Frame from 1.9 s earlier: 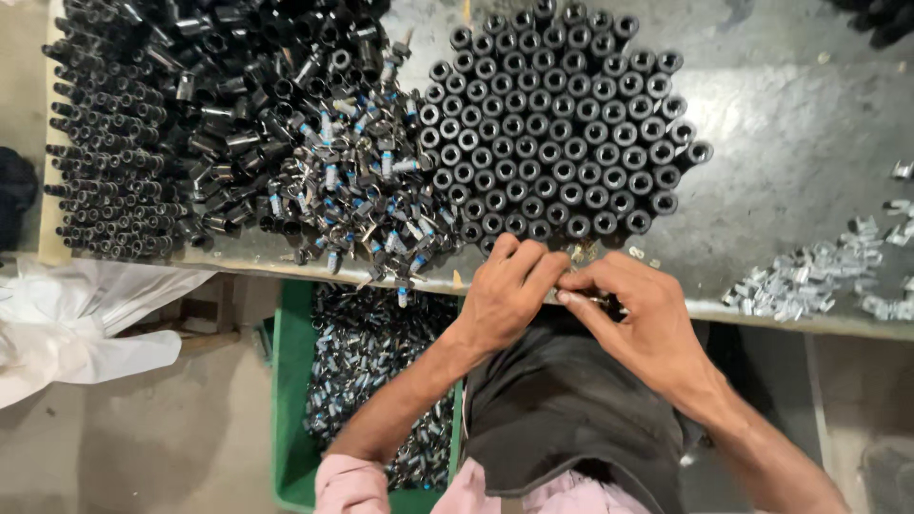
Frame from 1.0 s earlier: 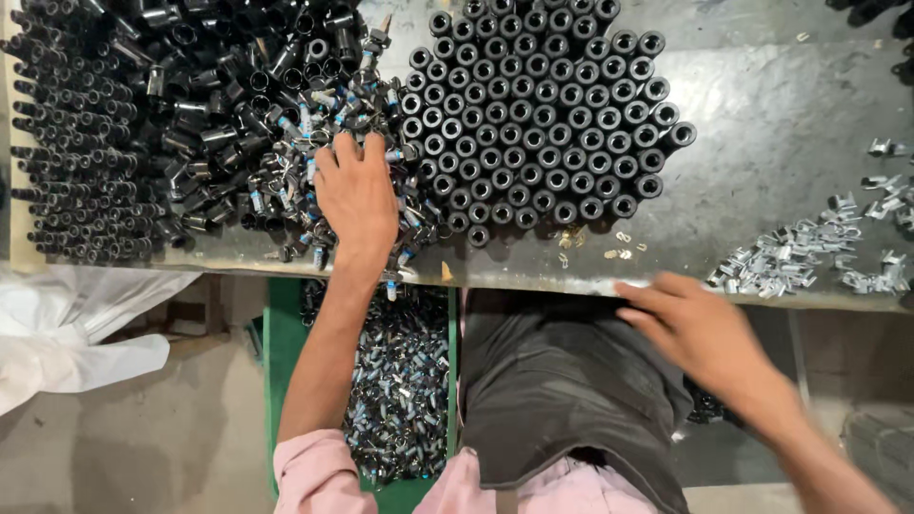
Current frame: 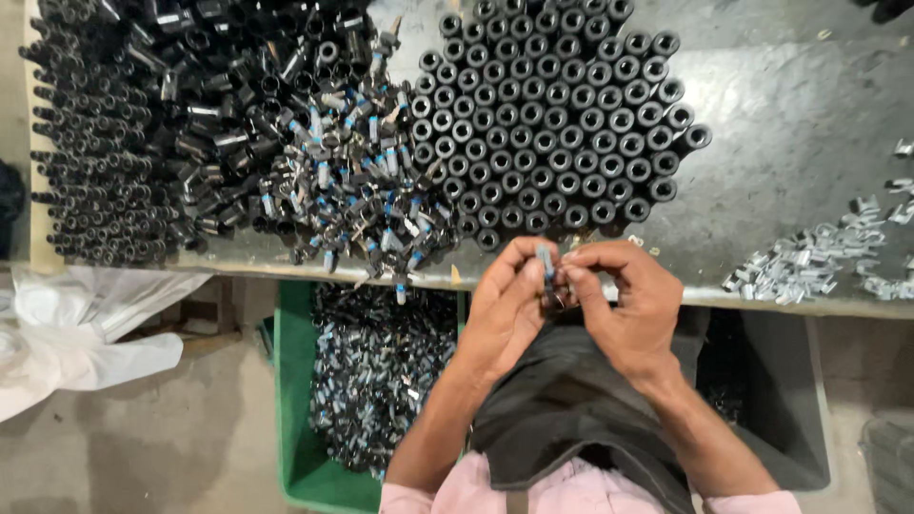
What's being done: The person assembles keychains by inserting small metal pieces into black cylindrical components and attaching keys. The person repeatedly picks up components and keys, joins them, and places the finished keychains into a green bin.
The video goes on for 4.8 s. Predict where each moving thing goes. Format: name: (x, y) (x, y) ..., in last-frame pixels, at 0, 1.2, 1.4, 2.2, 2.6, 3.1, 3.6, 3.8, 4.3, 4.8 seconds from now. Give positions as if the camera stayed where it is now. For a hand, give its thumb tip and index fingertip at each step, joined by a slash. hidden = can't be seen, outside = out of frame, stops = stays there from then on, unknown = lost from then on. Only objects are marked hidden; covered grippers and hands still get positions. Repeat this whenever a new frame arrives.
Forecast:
black cylindrical housing: (488, 240) (488, 240) (488, 240) (488, 240) (484, 237) (524, 281) hidden hidden hidden hidden
grey-blue lock core with keys: (548, 271) (574, 293) (577, 292) (602, 318) (592, 283) (550, 282) (563, 283) (579, 287) (680, 329) hidden
left hand: (536, 266)/(550, 255) (565, 297)/(575, 285) (564, 300)/(576, 289) (573, 326)/(562, 312) (505, 244)/(489, 236) (517, 282)/(536, 257) (527, 276)/(537, 255) (537, 280)/(545, 255) (607, 349)/(626, 298) (429, 201)/(411, 192)
right hand: (575, 271)/(582, 259) (597, 298)/(603, 285) (588, 296)/(601, 288) (615, 316)/(584, 311) (595, 285)/(571, 277) (554, 298)/(547, 278) (555, 291)/(557, 275) (560, 291)/(566, 275) (649, 353)/(639, 327) (595, 267)/(593, 240)

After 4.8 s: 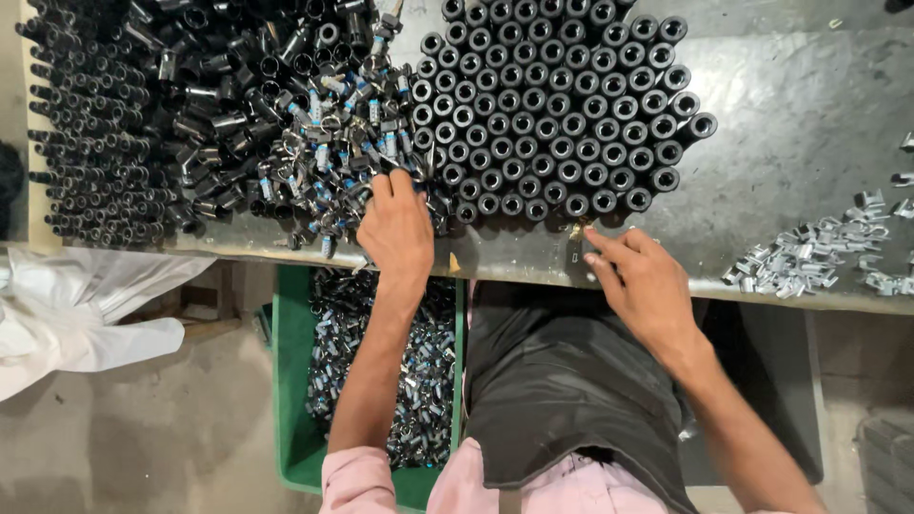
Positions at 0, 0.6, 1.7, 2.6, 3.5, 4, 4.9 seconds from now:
black cylindrical housing: (536, 208) (536, 208) (536, 208) (546, 232) hidden hidden hidden
grey-blue lock core with keys: hidden (423, 260) (546, 265) (609, 281) (585, 310) hidden hidden
left hand: (425, 195)/(406, 186) (412, 241)/(431, 234) (538, 268)/(549, 260) (551, 242)/(534, 241) (556, 297)/(564, 278) (426, 252)/(406, 241) (389, 201)/(388, 188)
right hand: (592, 261)/(590, 234) (541, 298)/(548, 266) (576, 265)/(581, 257) (606, 284)/(596, 275) (576, 315)/(573, 296) (647, 306)/(646, 273) (610, 304)/(609, 268)

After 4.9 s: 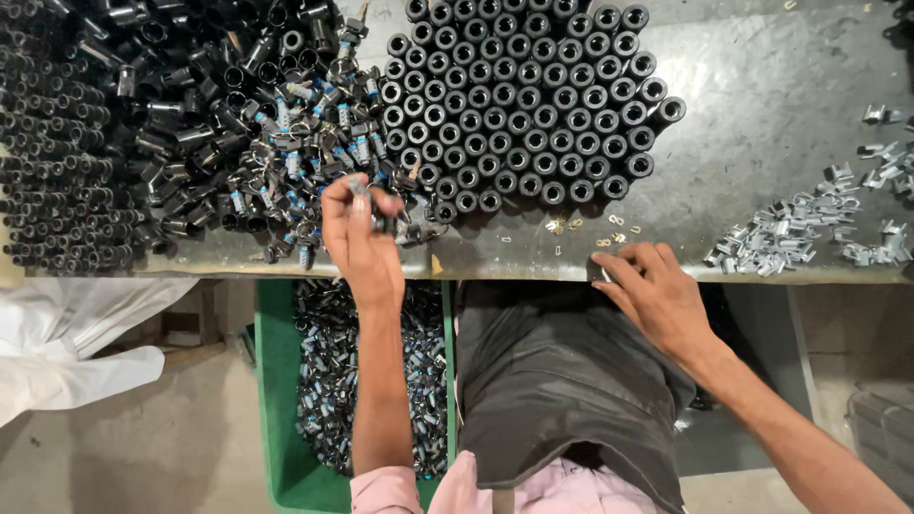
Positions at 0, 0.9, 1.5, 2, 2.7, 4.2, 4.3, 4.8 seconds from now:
black cylindrical housing: (490, 201) (490, 201) (490, 201) (490, 201) (490, 201) (527, 275) (553, 288) (687, 357)
grey-blue lock core with keys: (364, 197) (391, 213) (423, 253) (399, 228) (397, 238) stops
grey-blue lock core with keys: hidden (439, 241) (442, 255) (444, 265) (484, 268) (542, 276) (572, 279) (686, 327)
left hand: (362, 200)/(360, 185) (380, 216)/(386, 204) (431, 256)/(421, 251) (398, 224)/(396, 214) (473, 269)/(486, 261) (518, 273)/(531, 249) (527, 270)/(536, 246) (595, 384)/(597, 346)
right hand: (597, 289)/(595, 253) (481, 302)/(479, 290) (458, 288)/(455, 278) (468, 266)/(469, 259) (499, 269)/(505, 261) (542, 287)/(541, 270) (543, 285)/(557, 272) (691, 328)/(685, 284)

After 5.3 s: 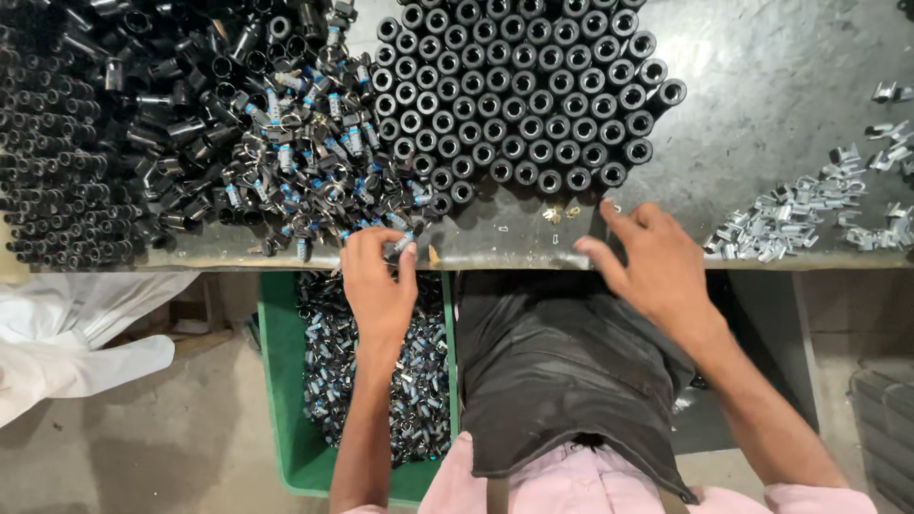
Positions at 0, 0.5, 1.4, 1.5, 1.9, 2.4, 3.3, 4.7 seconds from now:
black cylindrical housing: (461, 191) (461, 191) (460, 197) (461, 208) (508, 262) hidden hidden hidden
grey-blue lock core with keys: (403, 241) (500, 261) (577, 252) (568, 262) (520, 260) (570, 286) hidden hidden
grey-blue lock core with keys: hidden hidden hidden hidden hidden hidden (385, 218) (526, 267)
left hand: (412, 246)/(396, 236) (497, 264)/(517, 248) (477, 206)/(456, 203) (475, 210)/(460, 207) (513, 276)/(521, 246) (542, 287)/(556, 266) (389, 225)/(379, 200) (511, 276)/(521, 266)
right hand: (585, 245)/(604, 204) (592, 264)/(591, 250) (583, 258)/(569, 247) (570, 257)/(557, 247) (533, 269)/(528, 243) (561, 295)/(558, 278) (587, 262)/(581, 253) (562, 250)/(554, 244)

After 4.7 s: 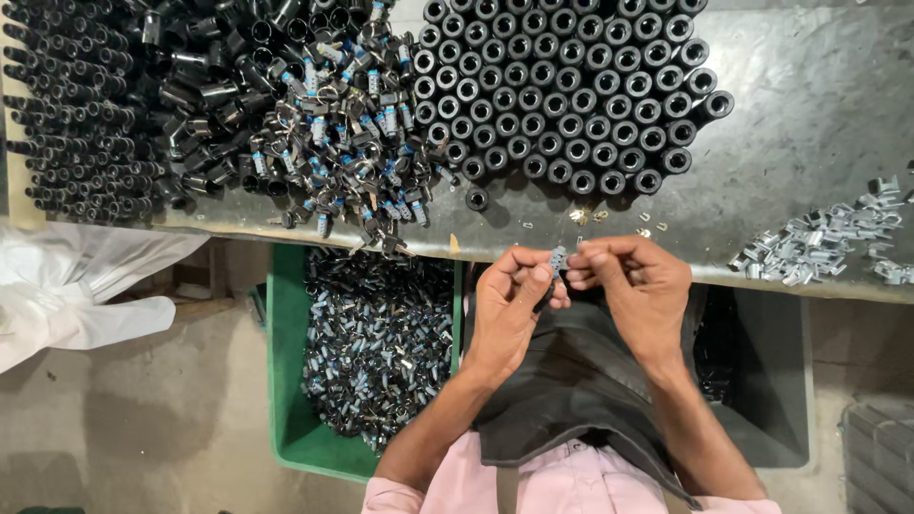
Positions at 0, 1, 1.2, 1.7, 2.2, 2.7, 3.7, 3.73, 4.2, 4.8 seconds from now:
black cylindrical housing: (477, 198) (477, 198) (472, 207) (539, 263) hidden hidden hidden hidden hidden hidden
grey-blue lock core with keys: (557, 263) (584, 267) (590, 257) (556, 265) (602, 282) hidden hidden hidden hidden hidden
grey-blue lock core with keys: hidden hidden hidden hidden hidden hidden (534, 254) (538, 254) (563, 249) (591, 254)
left hand: (542, 270)/(552, 261) (565, 270)/(546, 258) (492, 210)/(467, 205) (531, 265)/(554, 239) (567, 295)/(576, 255) (435, 212)/(408, 213) (523, 243)/(542, 238) (525, 245)/(542, 238) (551, 254)/(559, 242) (486, 182)/(470, 176)
right hand: (596, 249)/(587, 243) (600, 263)/(581, 255) (590, 257)/(578, 252) (556, 279)/(551, 252) (581, 293)/(592, 270) (668, 266)/(672, 222) (577, 247)/(576, 232) (575, 247)/(576, 234) (574, 252)/(586, 245) (593, 251)/(578, 241)

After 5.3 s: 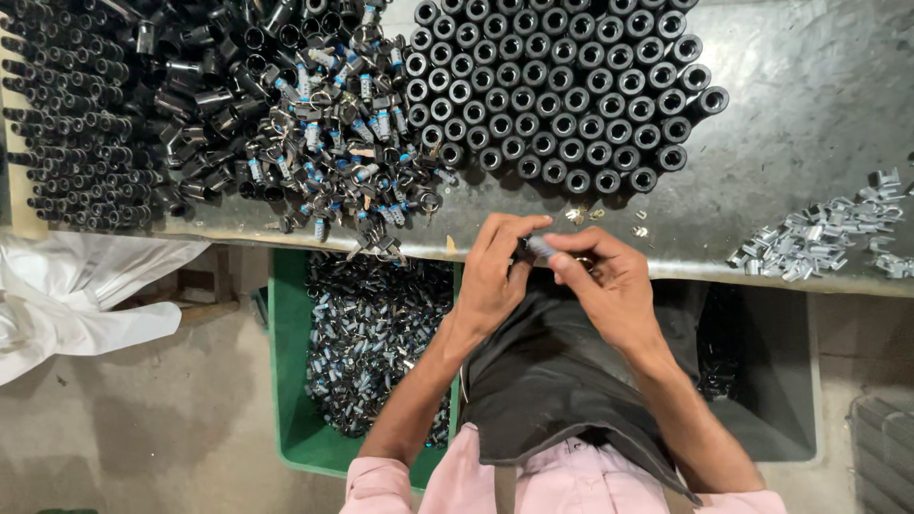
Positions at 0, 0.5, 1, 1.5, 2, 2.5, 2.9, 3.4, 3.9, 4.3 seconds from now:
black cylindrical housing: (577, 180) (577, 180) (577, 180) (577, 180) (577, 180) (577, 180) (577, 180) (582, 185) (567, 252) hidden
grey-blue lock core with keys: (543, 250) (582, 262) (629, 291) hidden hidden hidden hidden hidden hidden hidden
grey-blue lock core with keys: hidden hidden hidden hidden (424, 189) (573, 250) (596, 261) (657, 248) (583, 255) (600, 258)
left hand: (531, 256)/(542, 223) (545, 258)/(557, 235) (592, 315)/(604, 257) (445, 190)/(455, 179) (423, 187)/(428, 170) (559, 251)/(572, 231) (582, 272)/(587, 263) (587, 197)/(577, 190) (565, 252)/(587, 225) (576, 252)/(592, 225)
right hand: (553, 258)/(547, 236) (556, 270)/(577, 251) (602, 301)/(612, 280) (669, 259)/(656, 226) (675, 294)/(666, 274) (589, 255)/(605, 244) (600, 268)/(605, 241) (661, 245)/(634, 243) (590, 272)/(590, 247) (590, 265)/(604, 249)

